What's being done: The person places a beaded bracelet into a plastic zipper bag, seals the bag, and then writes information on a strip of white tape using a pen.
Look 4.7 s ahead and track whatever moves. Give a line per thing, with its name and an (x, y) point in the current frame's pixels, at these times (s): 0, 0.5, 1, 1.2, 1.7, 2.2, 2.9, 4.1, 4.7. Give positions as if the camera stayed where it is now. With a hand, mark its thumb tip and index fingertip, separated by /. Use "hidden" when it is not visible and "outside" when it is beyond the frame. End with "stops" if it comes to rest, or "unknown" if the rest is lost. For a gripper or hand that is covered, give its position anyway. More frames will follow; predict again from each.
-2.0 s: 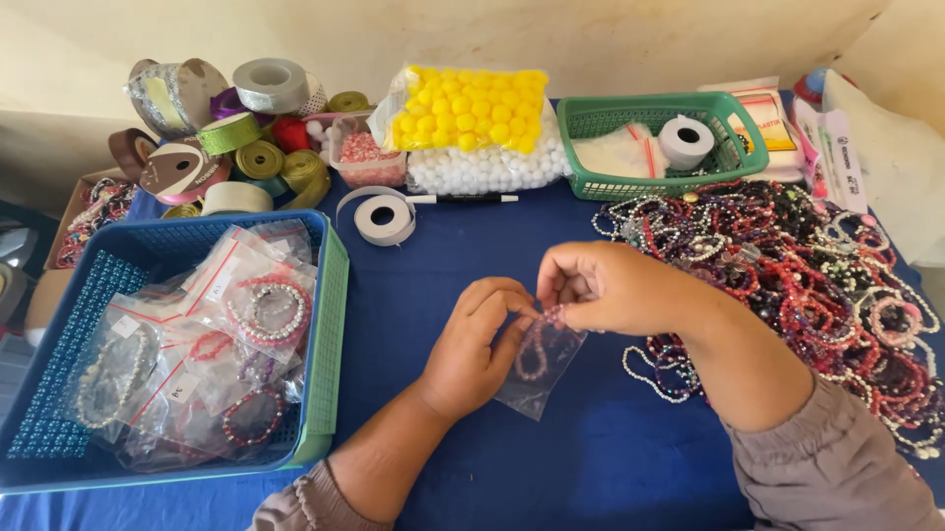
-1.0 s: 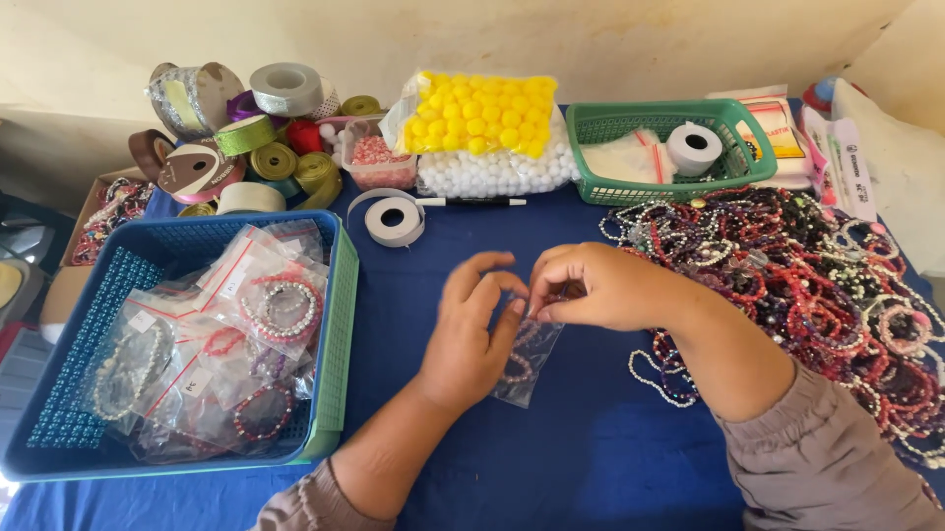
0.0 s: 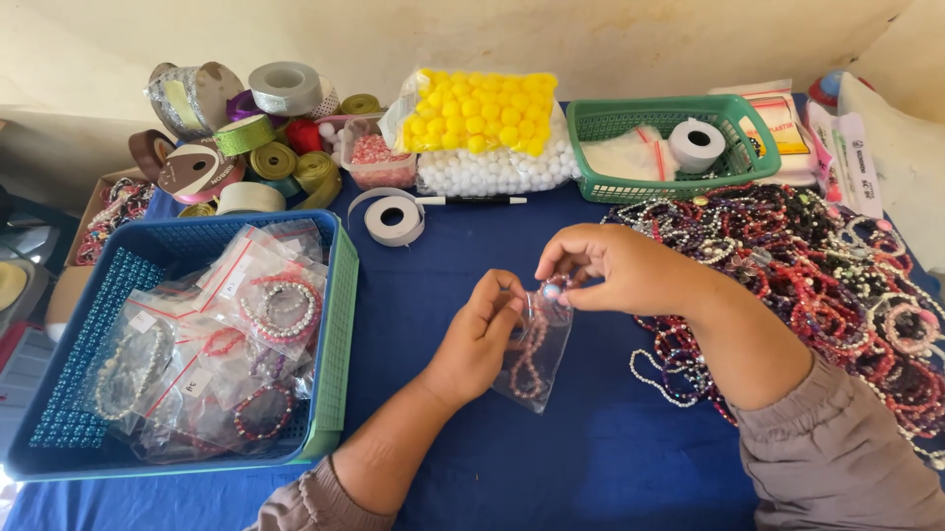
small clear zipper bag: (533, 351) (534, 343) (541, 337) (543, 327) (542, 346) (528, 352) (531, 359) (544, 360) (549, 363)
pink beaded bracelet: (533, 342) (531, 344) (546, 350) (547, 337) (547, 356) (529, 369) (531, 374) (544, 373) (549, 373)
left hand: (519, 303)/(523, 299) (518, 298)/(522, 296) (509, 295)/(514, 283) (518, 308)/(514, 268) (542, 358)/(552, 322) (527, 324)/(529, 317) stops
right hand: (561, 302)/(543, 284) (564, 302)/(538, 288) (551, 323)/(538, 263) (570, 304)/(560, 288) (576, 302)/(566, 298) (566, 315)/(557, 315) (560, 316)/(553, 317) (552, 320)/(550, 323) (550, 323)/(547, 323)

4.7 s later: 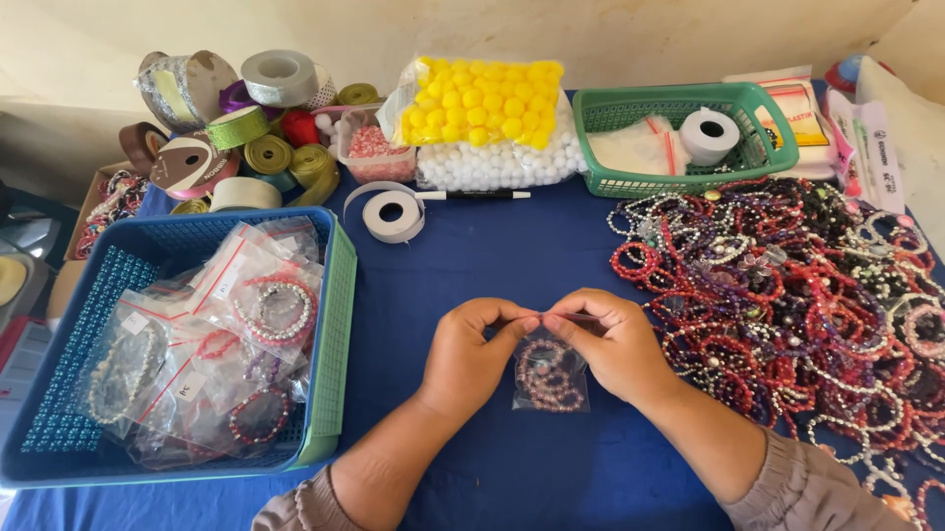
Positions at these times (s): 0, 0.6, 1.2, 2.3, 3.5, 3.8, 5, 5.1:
small clear zipper bag: (549, 364) (549, 365) (538, 354) (543, 325) (527, 275) stops
pink beaded bracelet: (549, 375) (549, 376) (537, 369) (541, 341) (523, 283) stops
left hand: (531, 322)/(531, 319) (531, 323)/(528, 315) (535, 323)/(522, 296) (538, 331)/(523, 290) (528, 348)/(517, 283) (533, 339)/(528, 277) (658, 163)/(660, 157) (660, 166)/(657, 162)
right hand: (551, 322)/(548, 322) (549, 323)/(544, 318) (558, 316)/(553, 315) (580, 290)/(576, 291) (535, 322)/(529, 271) (544, 317)/(541, 270) (684, 165)/(681, 154) (678, 168)/(679, 155)

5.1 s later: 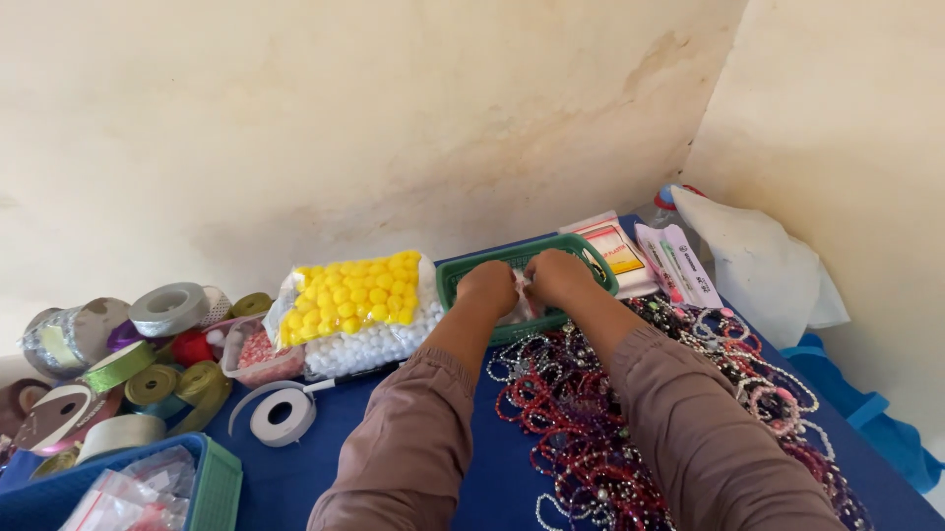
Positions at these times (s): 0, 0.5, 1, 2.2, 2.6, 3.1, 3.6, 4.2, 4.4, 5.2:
small clear zipper bag: hidden hidden (523, 295) (464, 403) (442, 464) (446, 474) (433, 465) (434, 471) (431, 472) (434, 462)
left hand: (514, 292)/(513, 287) (508, 287)/(505, 282) (510, 279)/(508, 275) (445, 382)/(445, 372) (424, 455)/(419, 431) (451, 483)/(441, 447) (441, 467)/(441, 446) (444, 459)/(442, 451) stops
right hand: (529, 290)/(528, 279) (525, 294)/(529, 284) (526, 278)/(522, 276) (476, 384)/(477, 382) (454, 441)/(458, 441) (454, 455)/(466, 455) (456, 453)/(457, 451) (454, 465)/(456, 457) (452, 469)/(450, 458) (456, 460)/(456, 457)

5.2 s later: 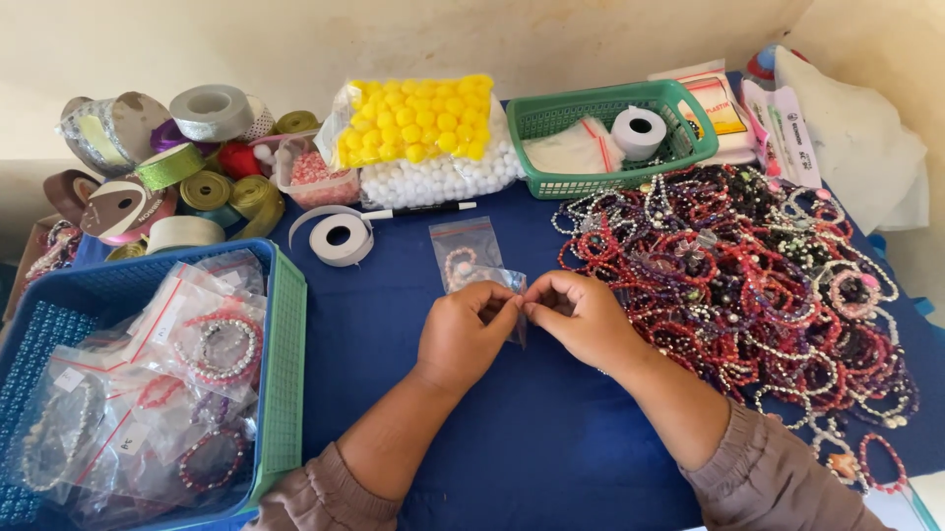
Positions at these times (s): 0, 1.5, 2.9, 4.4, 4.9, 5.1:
small clear zipper bag: (506, 307) (518, 322) (521, 320) (500, 307) (503, 292) (505, 293)
left hand: (517, 302)/(514, 299) (517, 309)/(512, 307) (518, 306)/(509, 306) (484, 276)/(489, 271) (518, 321)/(504, 260) (517, 318)/(505, 262)
right hand: (527, 309)/(526, 307) (525, 304)/(518, 293) (524, 314)/(521, 294) (521, 331)/(524, 324) (528, 302)/(525, 293) (529, 298)/(527, 293)

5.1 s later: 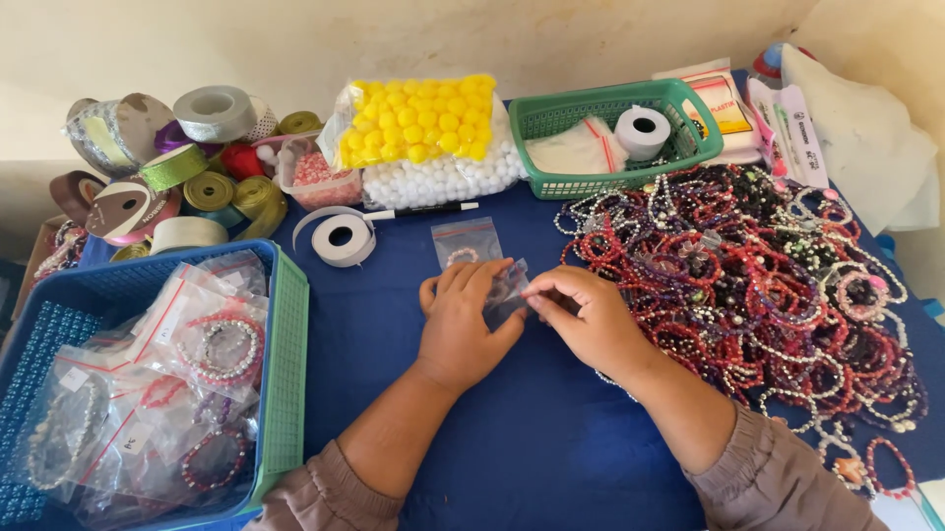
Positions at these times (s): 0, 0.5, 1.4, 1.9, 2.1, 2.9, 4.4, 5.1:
small clear zipper bag: (506, 294) (512, 297) (527, 318) (525, 311) (525, 305) (525, 297) (526, 306) (522, 308)
left hand: (519, 318)/(507, 262) (519, 319)/(512, 271) (536, 347)/(529, 289) (528, 334)/(526, 276) (525, 335)/(516, 264) (493, 284)/(490, 280) (542, 327)/(528, 280) (532, 319)/(520, 268)
right hand: (530, 298)/(528, 293) (544, 289)/(532, 282) (538, 292)/(542, 286) (534, 315)/(529, 289) (542, 323)/(533, 281) (558, 310)/(549, 267) (545, 304)/(534, 293) (545, 311)/(548, 304)

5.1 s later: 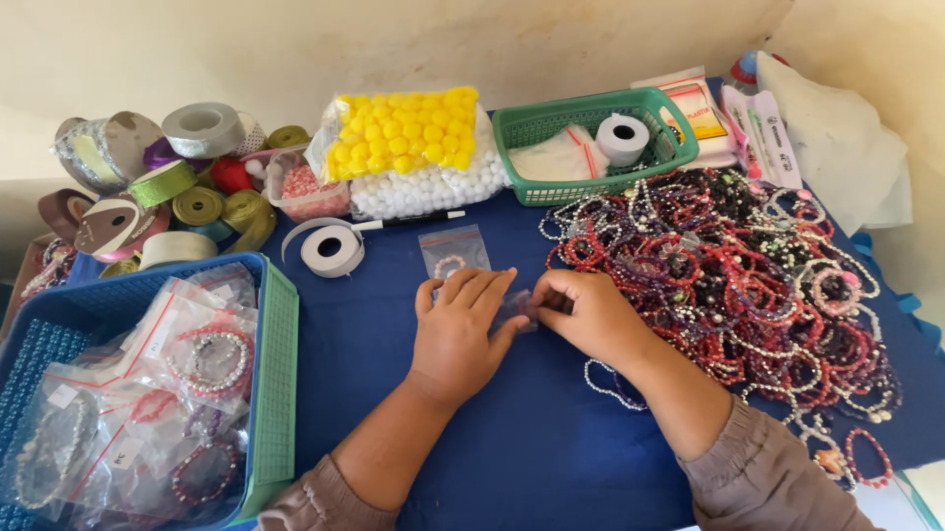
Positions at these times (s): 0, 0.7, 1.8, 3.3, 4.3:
small clear zipper bag: (512, 313) (491, 323) stops
dark purple beaded bracelet: hidden hidden (688, 225) (680, 195) (522, 273)
left hand: (522, 323)/(510, 273) (555, 320)/(551, 267) (680, 229)/(678, 223) (672, 178)/(680, 178) (524, 245)/(528, 261)
right hand: (535, 315)/(538, 309) (563, 277)/(569, 268) (700, 238)/(700, 226) (699, 210)/(691, 190) (544, 267)/(549, 256)

